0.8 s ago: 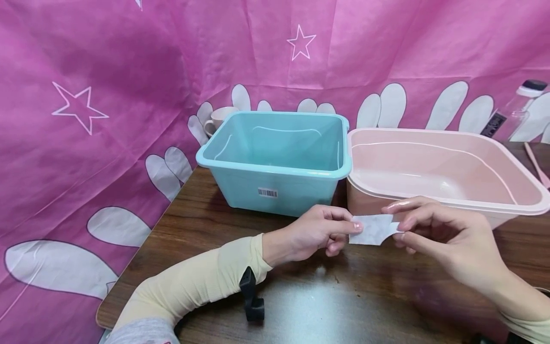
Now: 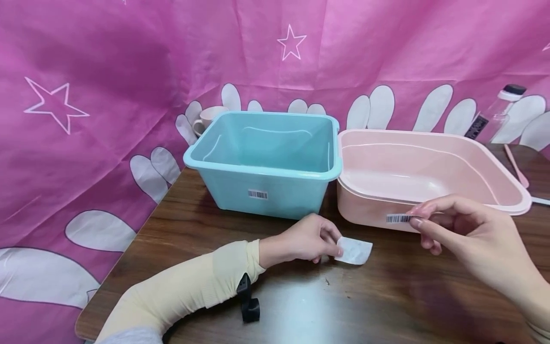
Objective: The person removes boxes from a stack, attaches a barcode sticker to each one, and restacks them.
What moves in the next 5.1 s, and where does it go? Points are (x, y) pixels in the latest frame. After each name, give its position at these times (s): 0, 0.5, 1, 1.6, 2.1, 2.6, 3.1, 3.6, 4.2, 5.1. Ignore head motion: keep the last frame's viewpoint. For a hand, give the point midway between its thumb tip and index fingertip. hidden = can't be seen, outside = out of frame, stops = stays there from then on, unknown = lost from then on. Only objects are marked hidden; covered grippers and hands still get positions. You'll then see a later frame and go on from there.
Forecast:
barcode sticker: (400, 219) (406, 226) (408, 227) (407, 223) (412, 221) (409, 219) stops
white sticker backing paper: (353, 251) (351, 259) (352, 263) stops
left hand: (351, 255) (346, 248) (377, 236) (397, 240) (403, 243) (409, 244) (410, 243) stops

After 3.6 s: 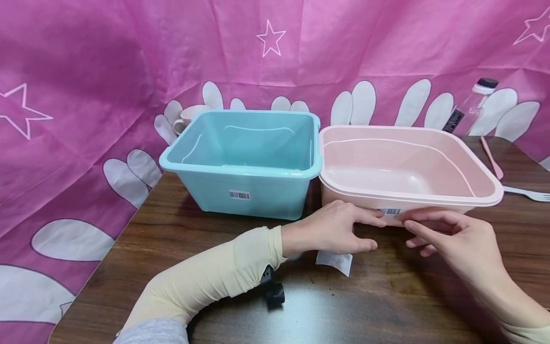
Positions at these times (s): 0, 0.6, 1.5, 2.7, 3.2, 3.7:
left hand: (390, 237) (391, 236) (388, 235) (331, 196) (302, 146) (297, 134)

